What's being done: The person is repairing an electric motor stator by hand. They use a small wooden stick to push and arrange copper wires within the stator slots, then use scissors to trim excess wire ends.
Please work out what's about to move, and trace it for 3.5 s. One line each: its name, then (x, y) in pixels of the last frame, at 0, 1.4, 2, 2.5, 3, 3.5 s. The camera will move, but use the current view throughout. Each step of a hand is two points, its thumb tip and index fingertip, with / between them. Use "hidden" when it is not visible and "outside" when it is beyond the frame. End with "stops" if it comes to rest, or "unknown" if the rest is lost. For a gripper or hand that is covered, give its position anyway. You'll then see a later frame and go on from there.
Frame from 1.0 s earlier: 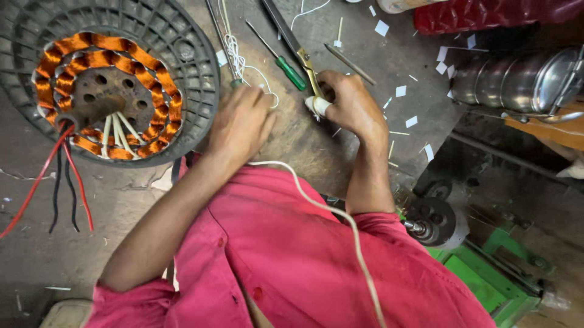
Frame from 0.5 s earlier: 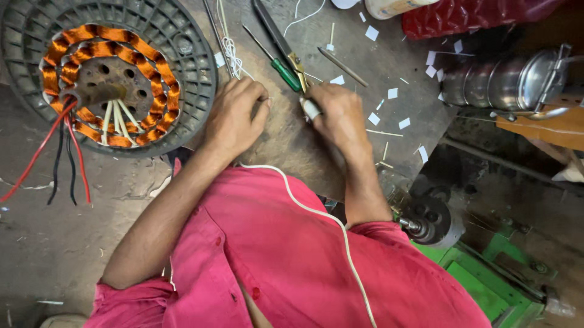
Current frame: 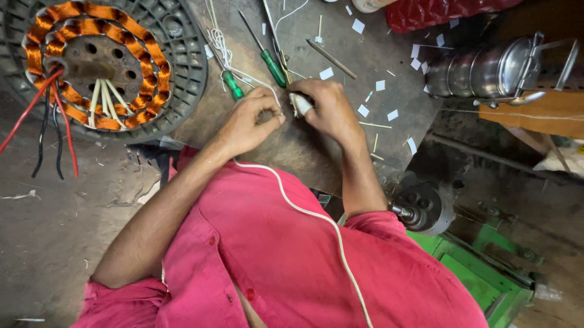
white binding string: (239, 73) (194, 119) (192, 50) (194, 0) outside (107, 66)
brass-handled scissors: (281, 56) (273, 31) stops
left hand: (282, 118)/(278, 115) (169, 153)/(167, 149) (193, 125)/(191, 119) (192, 93)/(183, 90) (186, 93)/(178, 86) (128, 105)/(125, 92)
right hand: (303, 102)/(291, 86) (251, 105)/(238, 77) (215, 144)/(193, 103) (216, 118)/(197, 70) (196, 110)/(172, 55) (174, 91)/(164, 71)

